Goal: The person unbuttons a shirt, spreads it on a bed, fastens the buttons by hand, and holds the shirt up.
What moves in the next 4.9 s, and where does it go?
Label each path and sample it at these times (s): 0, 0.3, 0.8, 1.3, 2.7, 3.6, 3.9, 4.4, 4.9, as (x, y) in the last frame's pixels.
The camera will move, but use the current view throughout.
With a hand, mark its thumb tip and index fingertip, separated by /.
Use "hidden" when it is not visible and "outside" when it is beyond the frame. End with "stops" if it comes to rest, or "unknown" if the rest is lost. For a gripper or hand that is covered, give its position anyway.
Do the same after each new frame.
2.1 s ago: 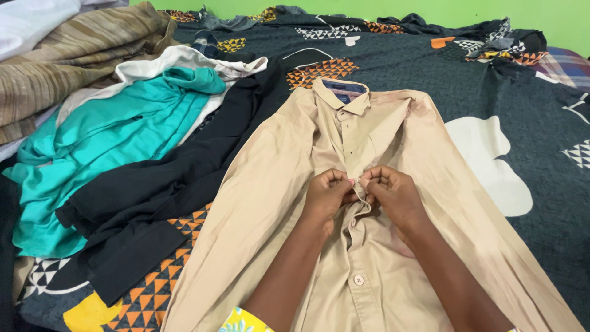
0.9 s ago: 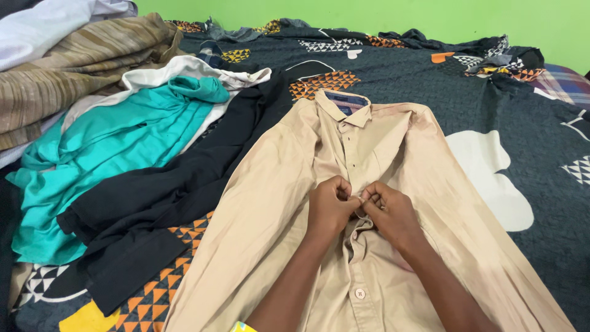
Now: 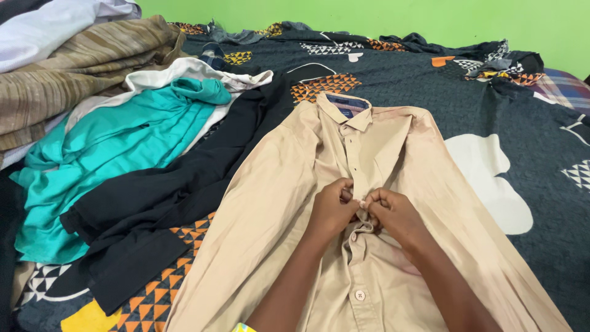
left hand: (357, 201)/(357, 188) (346, 192)/(345, 183) (340, 206)/(342, 199) (337, 202)/(342, 196) (352, 202)/(340, 202) (346, 177)/(338, 172) (366, 180)/(357, 175) (357, 184)/(353, 185) (358, 182)/(355, 180)
right hand: (368, 205)/(364, 209) (369, 218)/(367, 224) (368, 207)/(369, 214) (366, 203)/(355, 184) (375, 200)/(373, 199) (379, 188)/(376, 187) (377, 179)/(380, 176) (369, 189)/(374, 184) (366, 185)/(374, 181)

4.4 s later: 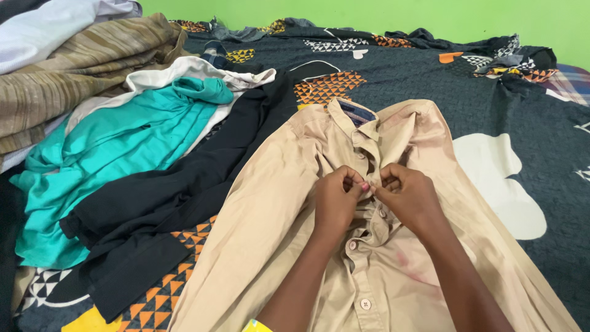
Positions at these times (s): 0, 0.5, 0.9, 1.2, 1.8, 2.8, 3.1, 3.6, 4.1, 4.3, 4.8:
left hand: (364, 184)/(360, 185) (366, 182)/(362, 181) (364, 181)/(362, 179) (364, 181)/(363, 180) (364, 181)/(362, 180) (357, 180)/(355, 180) (356, 180)/(354, 180) (358, 182)/(349, 167) stops
right hand: (377, 190)/(381, 185) (373, 185)/(382, 181) (373, 186)/(379, 181) (371, 188)/(376, 180) (372, 189)/(372, 186) (368, 189)/(366, 182) stops

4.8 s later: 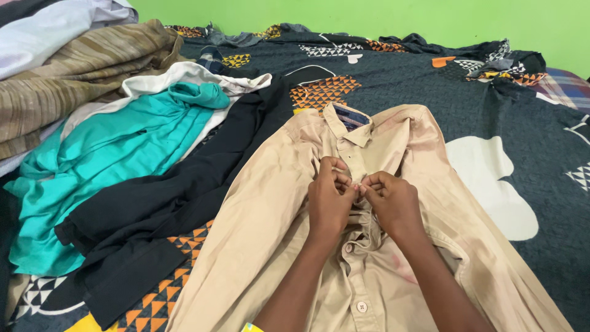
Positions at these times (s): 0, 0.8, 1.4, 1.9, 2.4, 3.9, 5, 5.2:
left hand: (358, 187)/(343, 170) (358, 202)/(356, 191) (367, 232)/(372, 234) (357, 198)/(354, 193) (357, 189)/(355, 193) (361, 183)/(362, 187) (364, 180)/(359, 183) (360, 181)/(355, 177)
right hand: (360, 187)/(363, 184) (367, 190)/(367, 188) (370, 205)/(372, 205) (376, 215)/(377, 204) (384, 187)/(383, 192) (370, 191)/(369, 184) (365, 190)/(366, 188) (372, 189)/(368, 185)

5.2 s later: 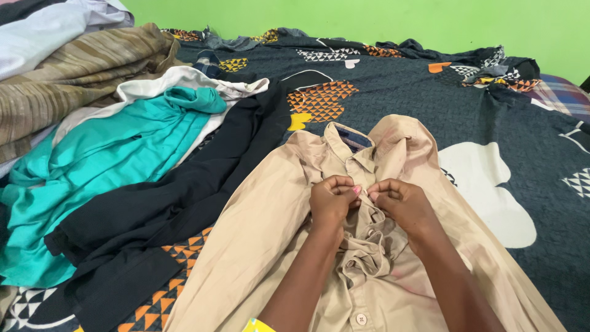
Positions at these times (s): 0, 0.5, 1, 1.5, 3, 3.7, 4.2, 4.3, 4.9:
left hand: (360, 189)/(355, 185) (358, 188)/(345, 172) (362, 190)/(347, 173) (361, 188)/(349, 166) (364, 198)/(349, 182) (361, 194)/(348, 180) (364, 194)/(353, 180) (364, 194)/(354, 179) (366, 199)/(356, 174)

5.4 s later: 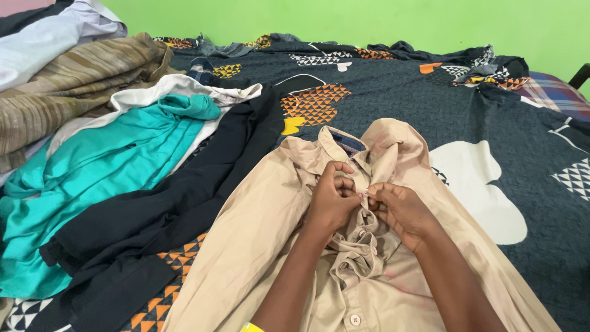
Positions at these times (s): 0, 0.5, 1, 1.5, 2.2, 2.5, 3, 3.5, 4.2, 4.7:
left hand: (363, 197)/(352, 172) (358, 191)/(341, 182) (366, 223)/(360, 212) (343, 195)/(335, 190) (346, 198)/(344, 198) (343, 198)/(345, 197) (346, 198)/(345, 193) (343, 189)/(342, 176) (350, 196)/(347, 195) (344, 191)/(344, 193)
right hand: (373, 193)/(368, 194) (369, 203)/(370, 213) (366, 190)/(374, 202) (373, 198)/(373, 199) (369, 198)/(369, 200) (372, 200)/(367, 197) (370, 200)/(367, 199) (370, 199)/(370, 197) (367, 201)/(367, 199) (365, 202)/(367, 202)

